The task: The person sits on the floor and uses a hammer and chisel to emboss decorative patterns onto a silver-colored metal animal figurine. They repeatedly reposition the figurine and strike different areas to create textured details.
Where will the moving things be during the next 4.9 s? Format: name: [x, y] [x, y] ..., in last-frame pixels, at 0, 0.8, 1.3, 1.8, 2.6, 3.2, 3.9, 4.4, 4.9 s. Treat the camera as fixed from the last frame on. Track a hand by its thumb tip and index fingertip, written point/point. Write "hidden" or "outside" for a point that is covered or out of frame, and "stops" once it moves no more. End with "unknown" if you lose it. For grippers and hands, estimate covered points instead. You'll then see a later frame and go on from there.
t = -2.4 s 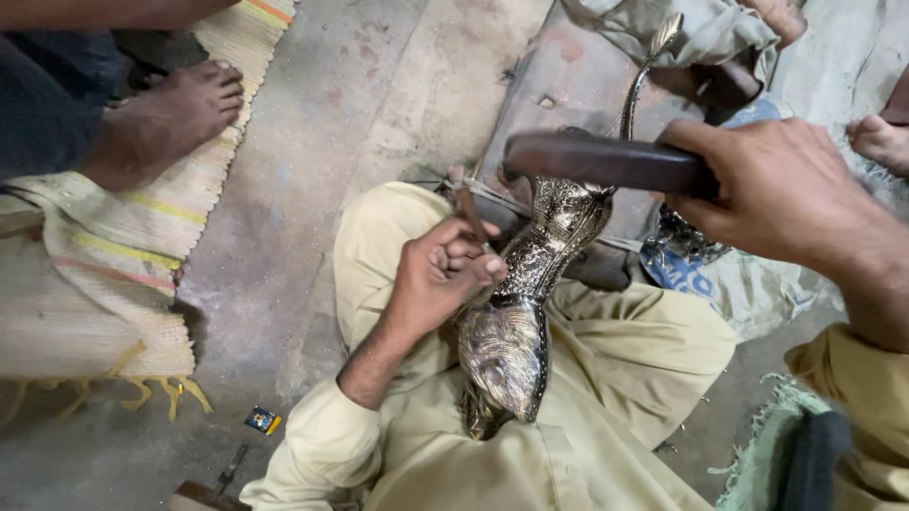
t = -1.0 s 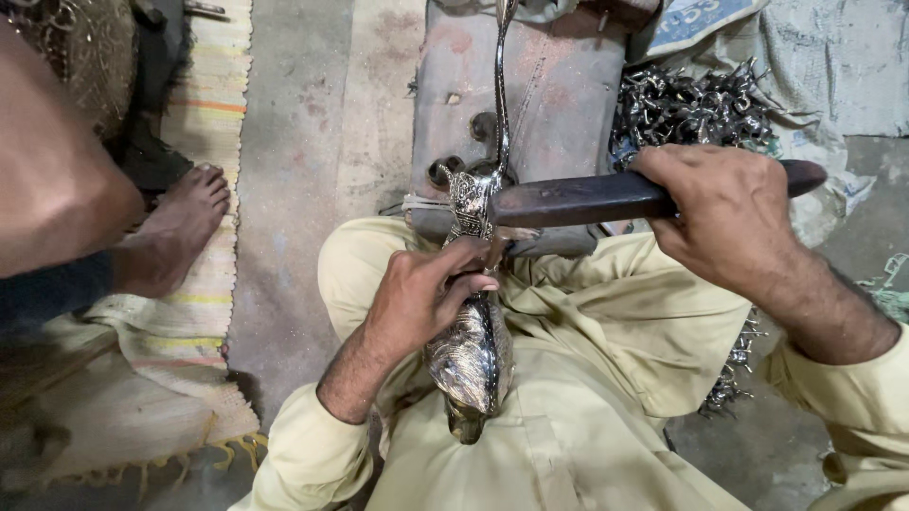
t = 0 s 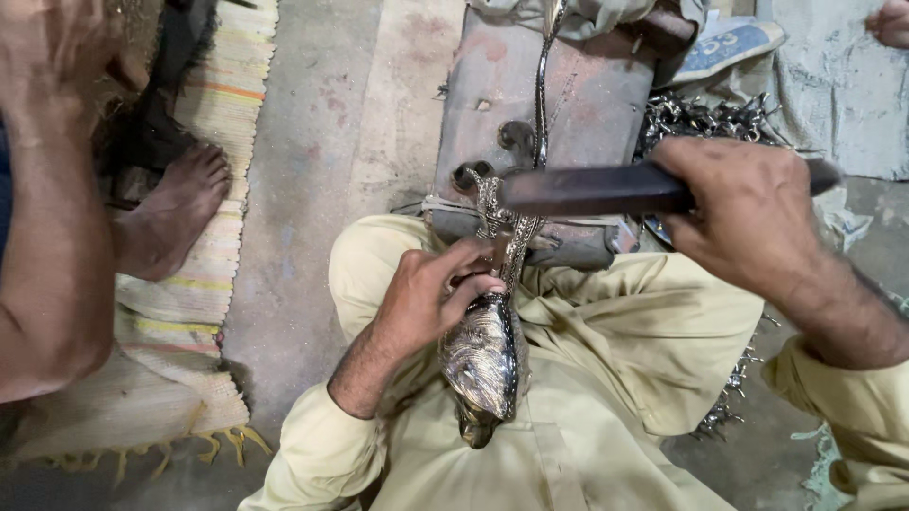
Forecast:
dark wooden mallet bar: [668, 186] [639, 146] [630, 133] [597, 123] [606, 112] [629, 202] [657, 216] [681, 218] [669, 202]
small metal chisel: [498, 258] [479, 244] [467, 248] [463, 248] [467, 252] [410, 241] [534, 247] [531, 251] [529, 256]
left hand: [495, 280]/[494, 240] [481, 272]/[481, 244] [467, 271]/[471, 247] [465, 273]/[467, 253] [462, 275]/[469, 254] [435, 274]/[428, 238] [532, 276]/[529, 232] [530, 276]/[528, 240] [527, 275]/[525, 240]
right hand: [663, 197]/[663, 169] [640, 165]/[639, 125] [634, 145]/[625, 119] [596, 149]/[574, 112] [610, 122]/[589, 100] [621, 259]/[609, 219] [647, 257]/[652, 217] [673, 231]/[671, 189] [671, 229]/[673, 190]

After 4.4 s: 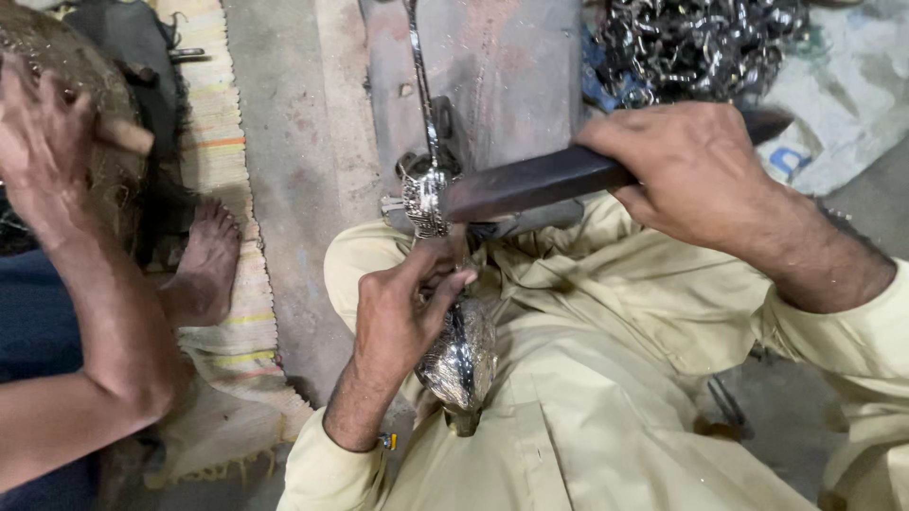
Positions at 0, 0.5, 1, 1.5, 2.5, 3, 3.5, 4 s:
dark wooden mallet bar: [614, 162] [594, 149] [603, 137] [623, 176] [647, 187] [625, 194] [643, 187] [642, 179]
small metal chisel: [459, 251] [459, 257] [457, 259] [463, 251] [469, 255] [473, 261] [466, 256] [481, 253]
left hand: [467, 277]/[452, 242] [464, 277]/[449, 243] [463, 281]/[452, 252] [465, 272]/[454, 234] [468, 278]/[466, 242] [463, 282]/[469, 245] stops
right hand: [614, 177]/[589, 134] [610, 177]/[592, 135] [615, 168]/[608, 126] [633, 192]/[616, 148] [648, 199]/[622, 159] [642, 198]/[631, 166] [650, 200]/[642, 165] [639, 203]/[651, 168]

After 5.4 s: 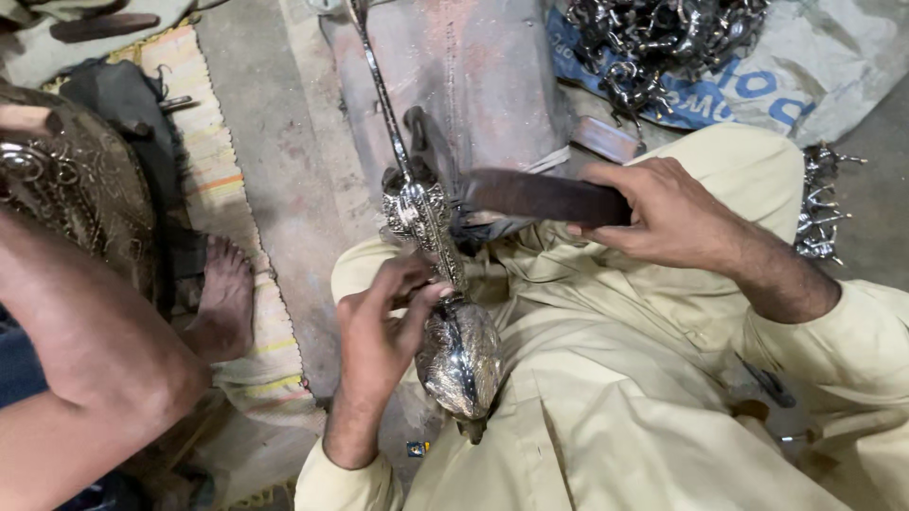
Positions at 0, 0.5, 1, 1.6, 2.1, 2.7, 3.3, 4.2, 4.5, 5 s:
silver metal lion figurine: [445, 295] [445, 295] [445, 295] [445, 295] [445, 295] [445, 295] [445, 295] [445, 295] [437, 300] [420, 309]
dark wooden mallet bar: [568, 200] [570, 150] [594, 157] [609, 184] [605, 188] [616, 199] [641, 218] [574, 301] stops
small metal chisel: [426, 270] [428, 271] [437, 277] [449, 283] [471, 268] [476, 274] [485, 282] [381, 284] [393, 277] [367, 314]
left hand: [440, 286]/[422, 262] [446, 284]/[427, 257] [442, 287]/[430, 261] [449, 289]/[440, 271] [462, 284]/[462, 253] [466, 287]/[465, 261] [468, 295]/[473, 267] [402, 288]/[400, 268] [403, 286]/[427, 262] [383, 315]/[399, 290]
right hand: [591, 235]/[582, 193] [584, 161]/[572, 132] [595, 167]/[575, 140] [626, 194]/[588, 160] [605, 205]/[608, 162] [638, 205]/[618, 173] [648, 218]/[637, 196] [561, 325]/[551, 253] [468, 430]/[471, 286] [507, 494]/[460, 313]

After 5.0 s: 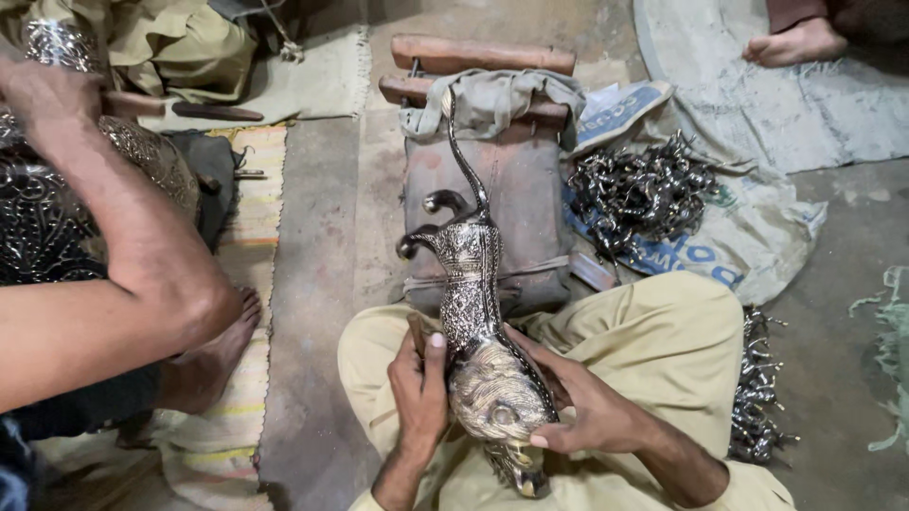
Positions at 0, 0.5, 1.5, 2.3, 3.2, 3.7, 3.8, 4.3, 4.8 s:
silver metal lion figurine: [473, 326] [476, 215] [492, 234] stops
dark wooden mallet bar: [566, 387] [566, 387] [566, 387] [710, 352] [689, 358] [633, 297] [625, 285] [600, 155] [604, 155]
small metal chisel: [418, 338] [427, 207] [377, 253] [407, 286] [429, 277] [457, 222] [469, 212] [489, 215] [488, 208]
left hand: [435, 335]/[443, 331] [437, 209]/[431, 217] [388, 243]/[400, 248] [419, 289]/[414, 272] [449, 284]/[434, 260] [474, 243]/[463, 217] [483, 230]/[470, 201] [495, 234]/[484, 207] [496, 231]/[482, 205]
right hand: [535, 441]/[505, 329] [531, 291]/[508, 236] [573, 337]/[570, 334] [693, 352]/[682, 343] [658, 355]/[665, 353] [623, 299]/[612, 290] [616, 291]/[607, 284] [598, 209]/[602, 167] [620, 173]/[596, 137]

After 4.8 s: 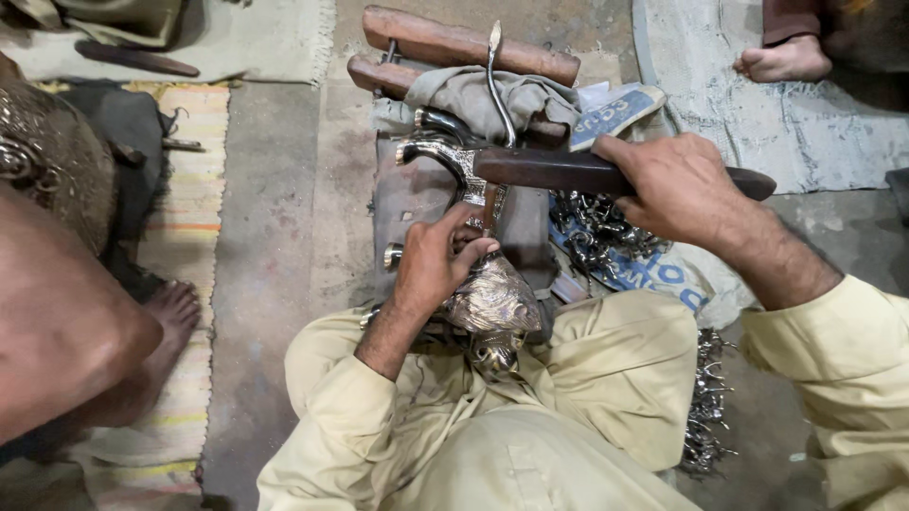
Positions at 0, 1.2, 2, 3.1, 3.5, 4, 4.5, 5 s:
dark wooden mallet bar: [625, 175] [619, 156] [585, 126] [590, 128] [580, 126] [545, 101] [512, 94] [500, 109]
small metal chisel: [489, 217] [488, 221] [482, 219] [471, 213] [465, 210] [451, 207] [445, 210] [445, 212]
left hand: [495, 243]/[481, 213] [492, 243]/[479, 216] [490, 243]/[476, 215] [485, 238]/[471, 214] [480, 235]/[466, 213] [473, 232]/[456, 213] [470, 232]/[454, 219] [472, 233]/[453, 222]
right hand: [629, 192]/[607, 152] [619, 173]/[601, 135] [622, 167]/[600, 129] [596, 151]/[566, 113] [587, 147]/[552, 114] [552, 128]/[521, 102] [531, 122]/[497, 104] [520, 127]/[485, 108]

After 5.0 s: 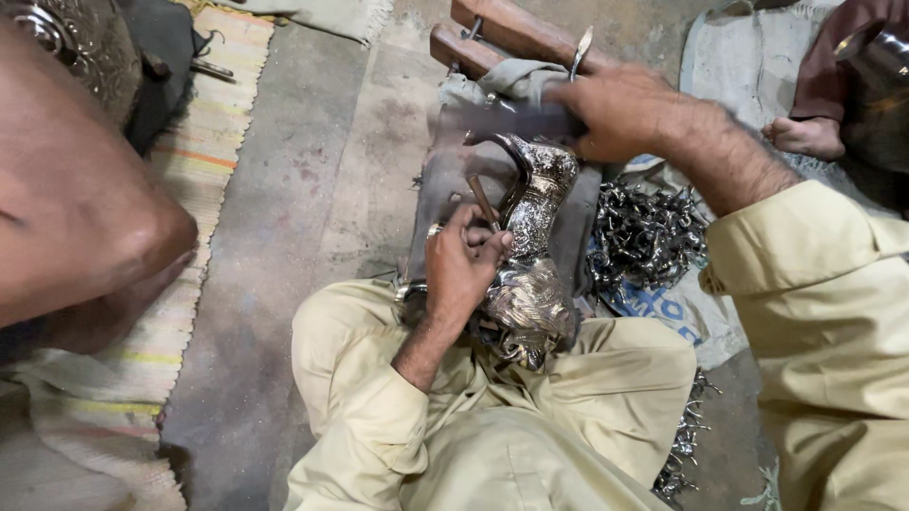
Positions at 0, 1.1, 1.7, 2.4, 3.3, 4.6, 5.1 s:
dark wooden mallet bar: [575, 119] [580, 116] [587, 105] [596, 106] [590, 108] [590, 111] [594, 119]
right hand: [584, 141]/[552, 114] [587, 139]/[554, 112] [590, 131]/[567, 102] [598, 132]/[572, 108] [597, 138]/[564, 106] [592, 138]/[568, 113] [592, 137]/[573, 111]

